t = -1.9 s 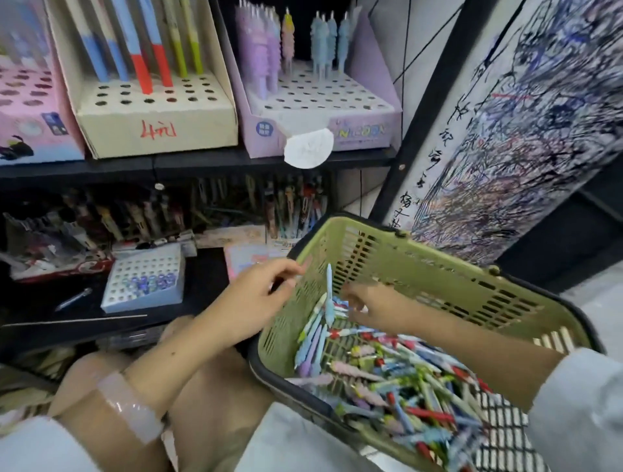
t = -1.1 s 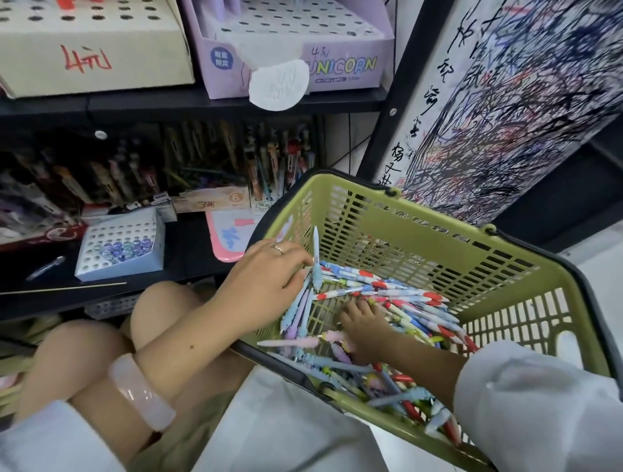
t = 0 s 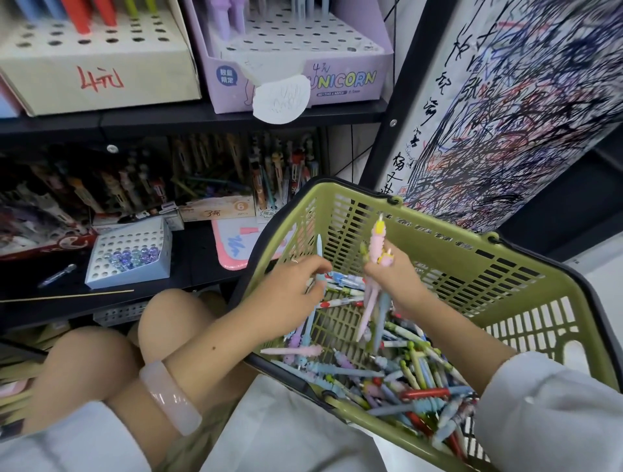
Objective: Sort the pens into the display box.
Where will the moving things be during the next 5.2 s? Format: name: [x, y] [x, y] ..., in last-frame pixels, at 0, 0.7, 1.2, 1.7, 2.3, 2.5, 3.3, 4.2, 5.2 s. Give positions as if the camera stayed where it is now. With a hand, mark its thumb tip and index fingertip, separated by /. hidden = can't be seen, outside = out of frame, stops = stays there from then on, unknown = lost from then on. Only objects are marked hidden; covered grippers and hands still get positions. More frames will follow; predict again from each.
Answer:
pink unicorn pen: [373, 265] [355, 218] [364, 60] outside outside outside outside outside outside
pink unicorn pen: [372, 297] [355, 244] [297, 184] outside outside outside [171, 2] outside outside
light blue unicorn pen: [382, 316] [333, 299] [295, 235] [199, 81] [181, 66] [176, 65] [200, 72] [194, 82] [184, 84]
green and cream pen: hidden [322, 302] [281, 257] [201, 111] [183, 99] [179, 98] [202, 101] [195, 109] [185, 109]
green and white eraser pen: hidden [338, 231] [282, 177] outside outside outside [163, 4] [153, 18] [142, 16]
left hand: [329, 278]/[338, 263] [369, 268]/[368, 234] [320, 207]/[323, 174] [214, 27]/[215, 24] [192, 15]/[199, 19] [189, 13]/[196, 15] [210, 23]/[221, 25] [198, 30]/[201, 32] [191, 34]/[193, 33]
right hand: [361, 267]/[364, 260] [337, 209]/[330, 218] [385, 10]/[362, 20] outside outside outside outside outside outside

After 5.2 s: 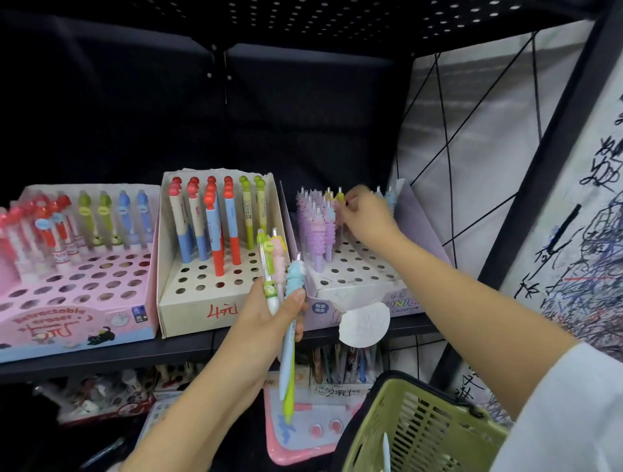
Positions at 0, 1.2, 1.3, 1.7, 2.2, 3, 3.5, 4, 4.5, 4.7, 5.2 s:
pink unicorn pen: [279, 272] [365, 202] [359, 205] [346, 214] [343, 221] [343, 221] [343, 221] [343, 221] hidden hidden hidden
light blue unicorn pen: [290, 326] [279, 327] [282, 330] [283, 330] [288, 327] [389, 206] [378, 214] [378, 214] hidden hidden hidden
green and cream pen: [287, 346] [280, 340] [282, 344] [282, 344] [286, 339] [275, 342] [268, 338] [246, 307] [258, 199] [253, 201] [248, 220]
green and white eraser pen: [268, 277] [267, 281] [272, 283] [271, 285] [277, 283] [262, 292] [257, 296] [225, 297] [179, 293] [173, 295] [147, 294]
left hand: [300, 288]/[301, 286] [293, 286]/[299, 285] [296, 290]/[301, 288] [294, 289]/[303, 293] [305, 286]/[305, 283] [277, 289]/[286, 284] [270, 297]/[282, 288] [240, 289]/[245, 284] [181, 295]/[200, 287] [171, 302]/[190, 291] [150, 308]/[167, 294]
right hand: [339, 201]/[343, 201] [372, 176]/[375, 178] [365, 181]/[369, 183] [346, 197]/[354, 201] [297, 263]/[305, 283] [396, 186]/[402, 185] [389, 203]/[391, 203] [239, 250]/[250, 271] [254, 164]/[265, 169] [246, 163]/[258, 168] [242, 194]/[253, 192]

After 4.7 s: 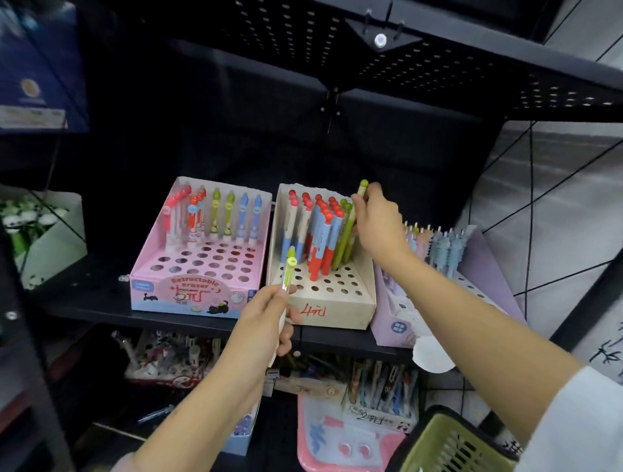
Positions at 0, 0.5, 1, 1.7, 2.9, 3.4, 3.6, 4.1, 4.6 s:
green and cream pen: [350, 222] [345, 237] stops
green and white eraser pen: [286, 287] [273, 282] [245, 238] [216, 218] hidden hidden hidden hidden hidden
left hand: [283, 292]/[301, 286] [271, 293]/[287, 285] [226, 270]/[237, 256] [155, 283]/[161, 258] outside outside outside outside outside
right hand: [355, 189]/[361, 195] [346, 214]/[354, 214] [240, 197]/[247, 195] [200, 222]/[215, 226] outside outside outside outside outside

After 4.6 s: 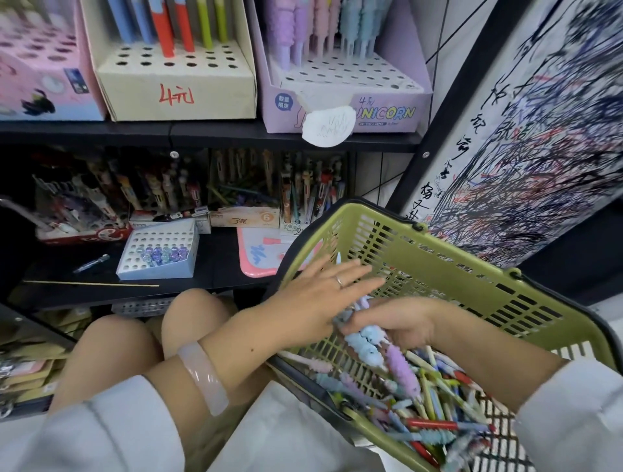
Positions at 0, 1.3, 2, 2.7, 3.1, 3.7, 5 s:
light blue unicorn pen: [368, 331] [356, 248] outside [383, 14] hidden hidden hidden
purple unicorn pen: [394, 358] [343, 242] [273, 142] [269, 71] [259, 70] outside [306, 32]
light blue unicorn pen: [360, 344] [322, 261] [254, 139] [244, 87] [232, 87] [235, 95] outside
light blue unicorn pen: [364, 350] [318, 262] [247, 133] [233, 70] [219, 69] [222, 80] [239, 88]
left hand: [330, 310]/[383, 272] [348, 242]/[361, 250] [284, 121]/[293, 146] [273, 65]/[283, 70] [263, 60]/[274, 66] [253, 58]/[253, 77] [267, 63]/[273, 74]
right hand: [338, 330]/[330, 332] [353, 198]/[339, 202] outside outside outside outside outside

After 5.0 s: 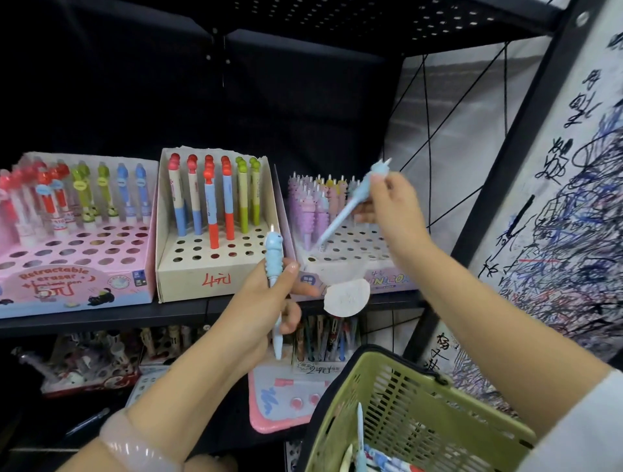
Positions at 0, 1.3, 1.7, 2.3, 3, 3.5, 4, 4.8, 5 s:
light blue unicorn pen: [275, 292] [289, 277] [386, 180] [382, 201] [375, 210] stops
bunch of red, white and blue pens: hidden hidden hidden hidden hidden hidden outside outside [408, 454]
left hand: [296, 262]/[301, 268] [292, 256]/[302, 257] [284, 254]/[293, 233] [278, 263]/[285, 240] [332, 339]/[348, 320] [371, 460]/[390, 457] [365, 457]/[386, 457] outside outside
right hand: [374, 173]/[364, 181] [293, 245]/[293, 259] [392, 164]/[391, 168] [384, 188]/[390, 186] [392, 291]/[380, 291] outside outside [393, 433]/[399, 432] [397, 413]/[400, 417]

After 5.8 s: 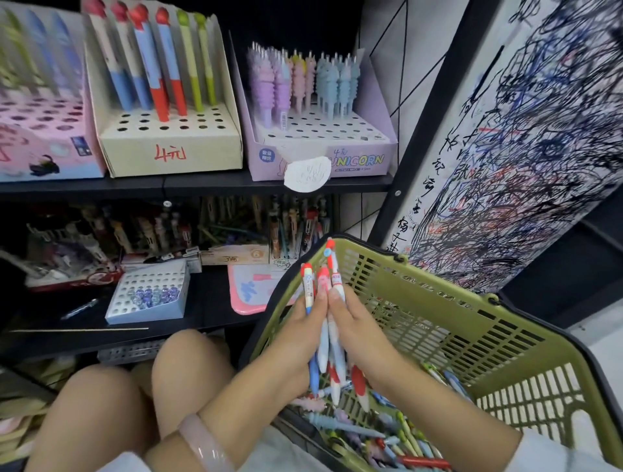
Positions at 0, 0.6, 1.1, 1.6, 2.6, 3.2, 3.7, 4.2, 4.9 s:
red, white and blue eraser pen: [335, 287] [255, 214] [61, 91] outside hidden hidden outside stops
pink and white eraser pen: [323, 316] [211, 251] outside outside outside outside outside stops
red and white eraser pen: hidden [227, 245] outside outside outside outside outside outside outside
bunch of red, white and blue pens: [326, 331] [231, 266] outside outside outside outside outside outside outside
left hand: [328, 286]/[335, 284] [251, 220]/[248, 206] [4, 160]/[42, 163] outside outside outside outside outside outside
right hand: [326, 287]/[308, 285] [254, 207]/[222, 219] [72, 31]/[67, 47] outside outside outside outside outside outside

